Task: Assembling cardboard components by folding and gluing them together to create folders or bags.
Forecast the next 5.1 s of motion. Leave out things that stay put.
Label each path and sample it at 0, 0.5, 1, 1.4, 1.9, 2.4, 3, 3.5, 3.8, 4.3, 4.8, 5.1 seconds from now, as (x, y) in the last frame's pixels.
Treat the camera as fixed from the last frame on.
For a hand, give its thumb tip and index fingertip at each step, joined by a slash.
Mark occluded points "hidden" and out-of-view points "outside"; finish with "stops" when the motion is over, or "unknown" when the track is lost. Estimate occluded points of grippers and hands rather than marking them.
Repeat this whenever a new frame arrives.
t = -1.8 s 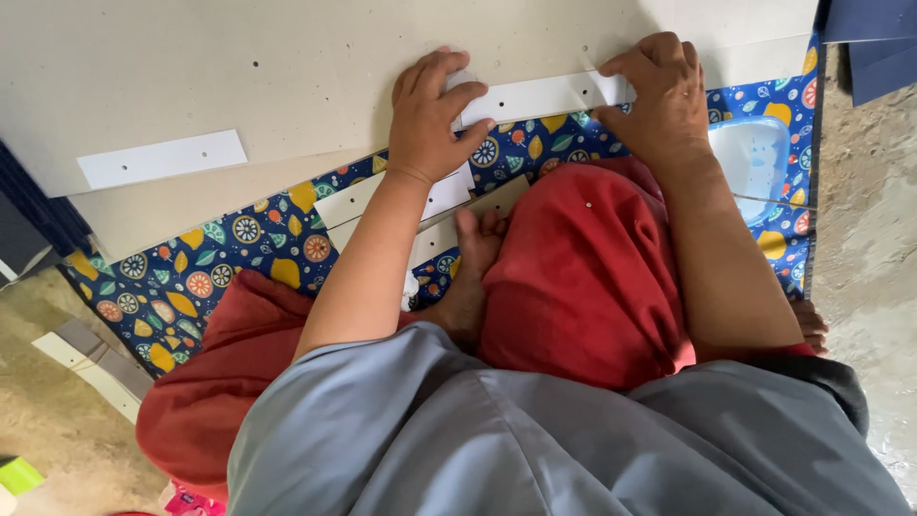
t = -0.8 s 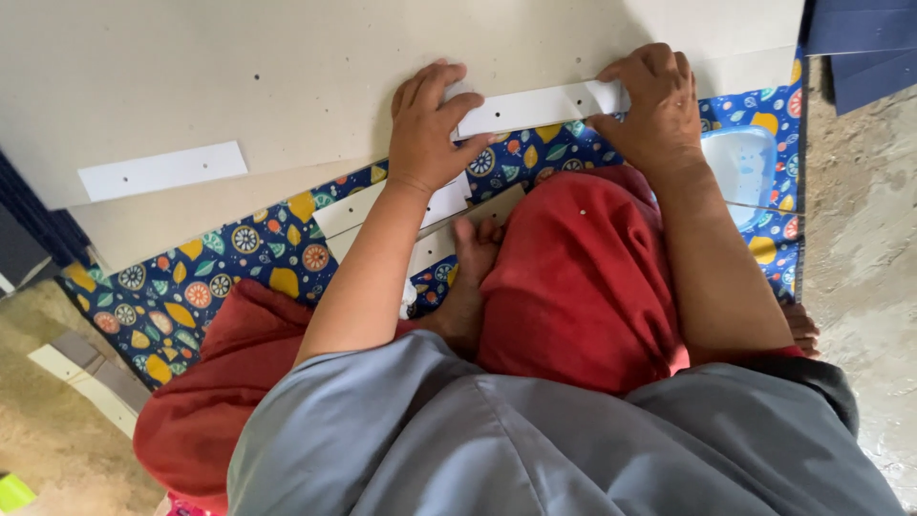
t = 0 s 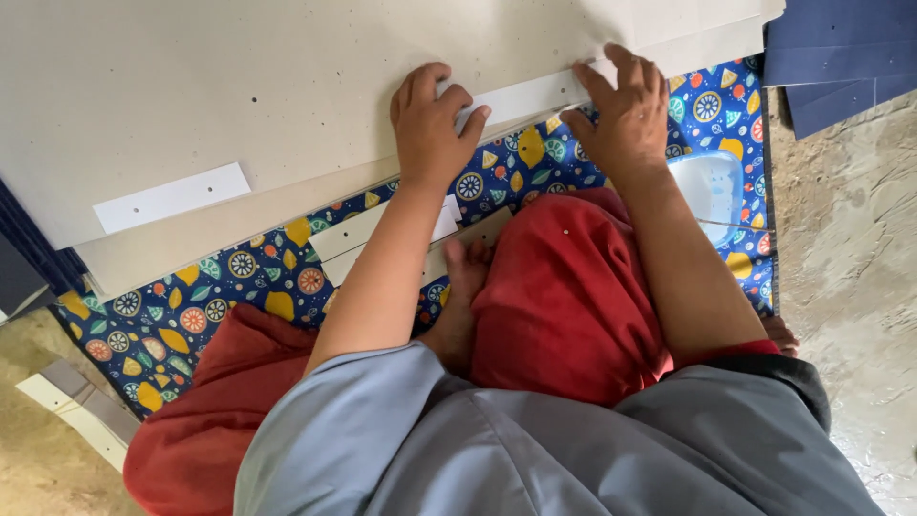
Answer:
navy POLO cardboard sheet with grey back: (330, 75) (330, 75) (330, 75) (330, 75) (330, 75) outside outside outside outside outside outside (527, 141)
left hand: (482, 107)/(467, 113) (481, 104)/(465, 112) (476, 105)/(469, 105) (475, 101)/(466, 102) (479, 98)/(468, 99) (489, 106)/(475, 94) (514, 70)/(516, 45) (528, 73)/(530, 21) (554, 71)/(559, 17) (565, 65)/(572, 48) (598, 103)/(616, 43) (550, 174)/(577, 141)
right hand: (570, 115)/(579, 67) (584, 97)/(581, 67) (523, 122)/(494, 102) (610, 97)/(583, 64) (593, 118)/(563, 72) (772, 35)/(780, 26) (508, 123)/(510, 122) (559, 56)/outside (583, 51)/outside (655, 58)/(663, 40) (678, 58)/(685, 35) (620, 162)/(636, 130)

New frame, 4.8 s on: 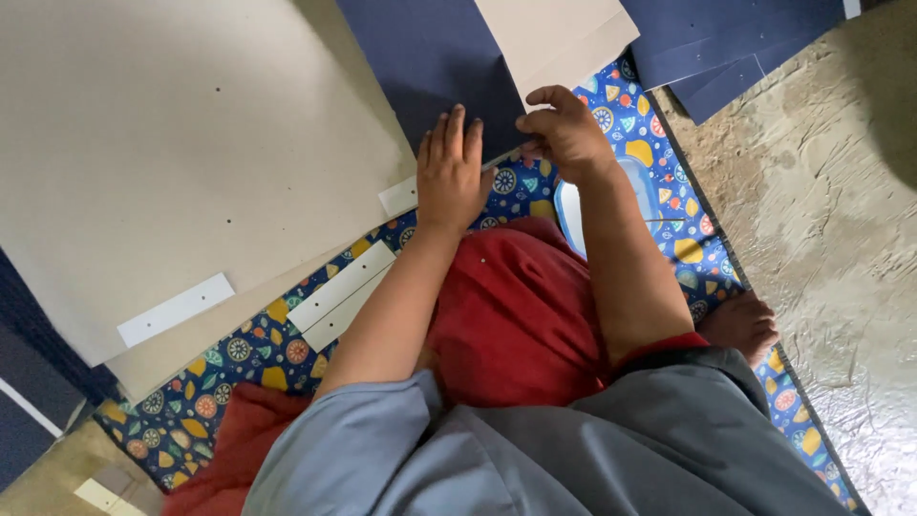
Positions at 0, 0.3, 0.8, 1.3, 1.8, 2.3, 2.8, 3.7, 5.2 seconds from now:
navy POLO cardboard sheet with grey back: (258, 136) (228, 236) (181, 505) outside outside (225, 473) outside outside outside
left hand: (486, 167)/(476, 122) (432, 246)/(440, 216) (263, 487)/(261, 470) outside outside outside outside (261, 498)/(258, 511) (316, 449)/(304, 452)
right hand: (523, 121)/(527, 100) (481, 222)/(487, 193) (297, 431)/(299, 424) outside (325, 460)/(291, 435) (326, 459)/(297, 436) (315, 441)/(308, 446) (433, 399)/(440, 364) (327, 452)/(319, 439)

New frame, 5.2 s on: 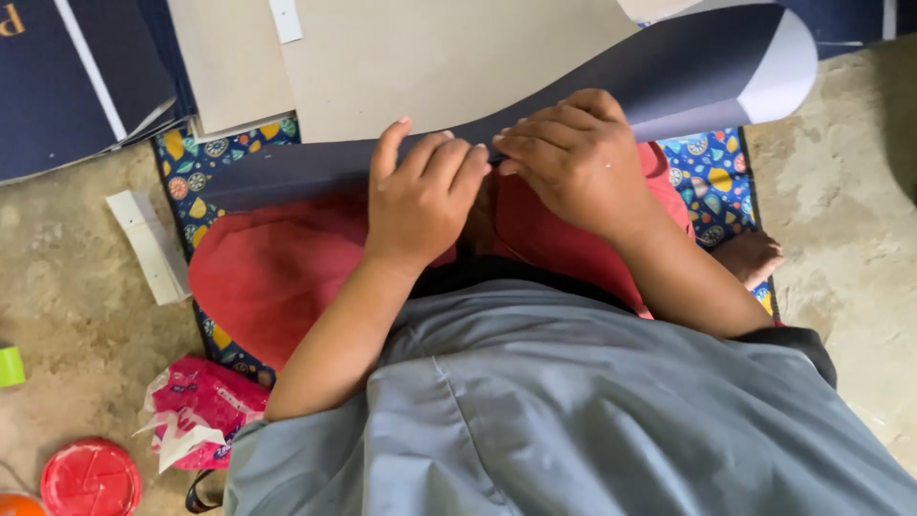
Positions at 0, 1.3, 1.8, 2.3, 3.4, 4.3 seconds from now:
navy POLO cardboard sheet with grey back: (494, 100) (521, 95) (521, 96) (515, 84) (524, 70) (470, 69)
left hand: (482, 153)/(477, 146) (530, 154)/(521, 134) (518, 145)/(514, 150) (525, 139)/(523, 147) (467, 92)/(453, 106) (418, 148)/(387, 128)
right hand: (498, 157)/(503, 136) (591, 141)/(605, 132) (643, 130)/(674, 119) outside (725, 32)/(731, 59) (545, 77)/(564, 84)

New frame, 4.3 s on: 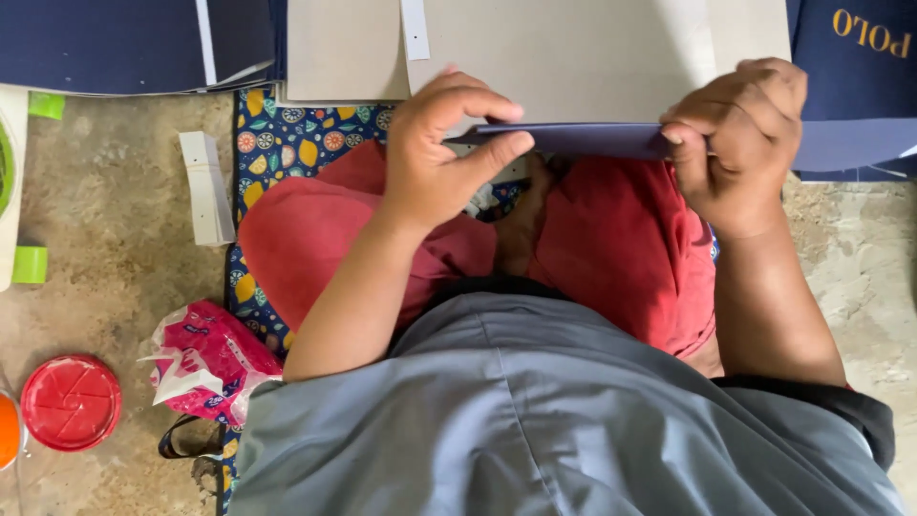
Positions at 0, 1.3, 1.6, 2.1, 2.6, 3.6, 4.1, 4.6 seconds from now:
navy POLO cardboard sheet with grey back: (602, 86) (588, 76) (601, 117) (560, 73) (398, 14) (536, 156) (574, 78) (567, 123)
white cardboard strip with two holes: hidden hidden (501, 194) (581, 196) (647, 158) (773, 153) hidden hidden
left hand: (534, 146)/(517, 119) (498, 116)/(539, 128) (417, 64)/(394, 81) (358, 56)/(328, 13) (460, 151)/(448, 141) (362, 78)/(349, 63) (297, 30)/outside (290, 87)/(254, 29)
right hand: (660, 113)/(674, 125) (579, 143)/(592, 137) (702, 286)/(697, 281) (837, 222)/(877, 175) (885, 77)/(893, 70) (853, 284)/(831, 243) (830, 172)/(887, 146) (784, 200)/(806, 164)

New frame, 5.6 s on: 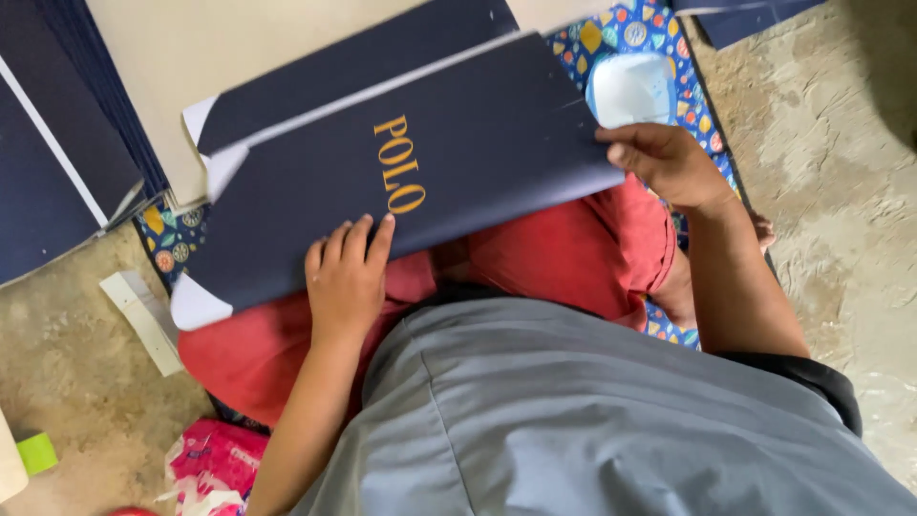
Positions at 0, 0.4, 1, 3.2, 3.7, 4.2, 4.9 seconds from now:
navy POLO cardboard sheet with grey back: (408, 165) (412, 148) outside outside outside outside outside
left hand: (380, 247)/(393, 216) (388, 247)/(394, 218) (345, 124)/(301, 135) outside outside outside outside
right hand: (610, 154)/(603, 137) (543, 58)/(548, 65) (588, 18)/outside unknown

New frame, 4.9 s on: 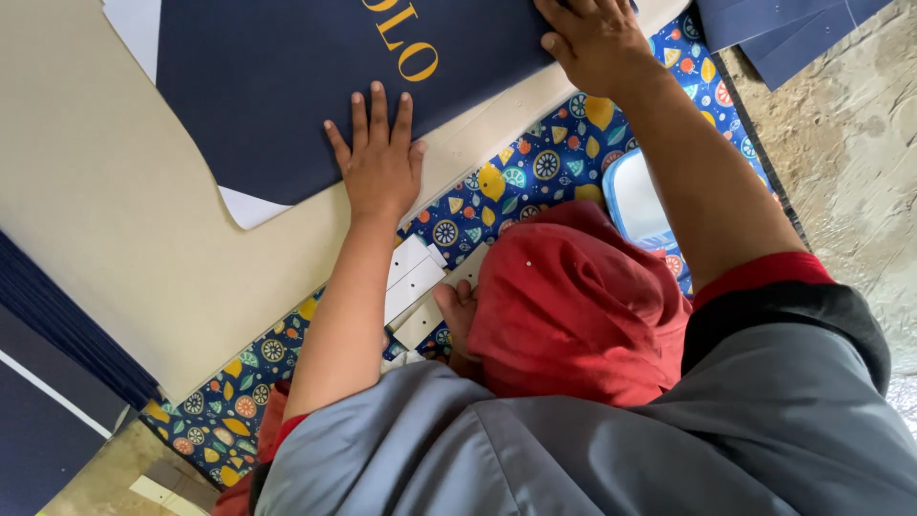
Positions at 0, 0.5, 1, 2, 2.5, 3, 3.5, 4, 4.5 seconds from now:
left hand: (421, 141)/(403, 98) (418, 138)/(403, 97) (417, 137)/(402, 94) (389, 145)/(377, 109) (355, 155)/(319, 115) (361, 157)/(318, 114) (364, 158)/(319, 114) (363, 156)/(313, 114) (266, 155)/(229, 146)
right hand: (549, 30)/outside (532, 36)/(530, 14) (469, 64)/(467, 15) (422, 131)/(414, 87) (399, 140)/(390, 93) (427, 121)/(414, 78) (600, 31)/outside (586, 14)/outside (578, 27)/outside

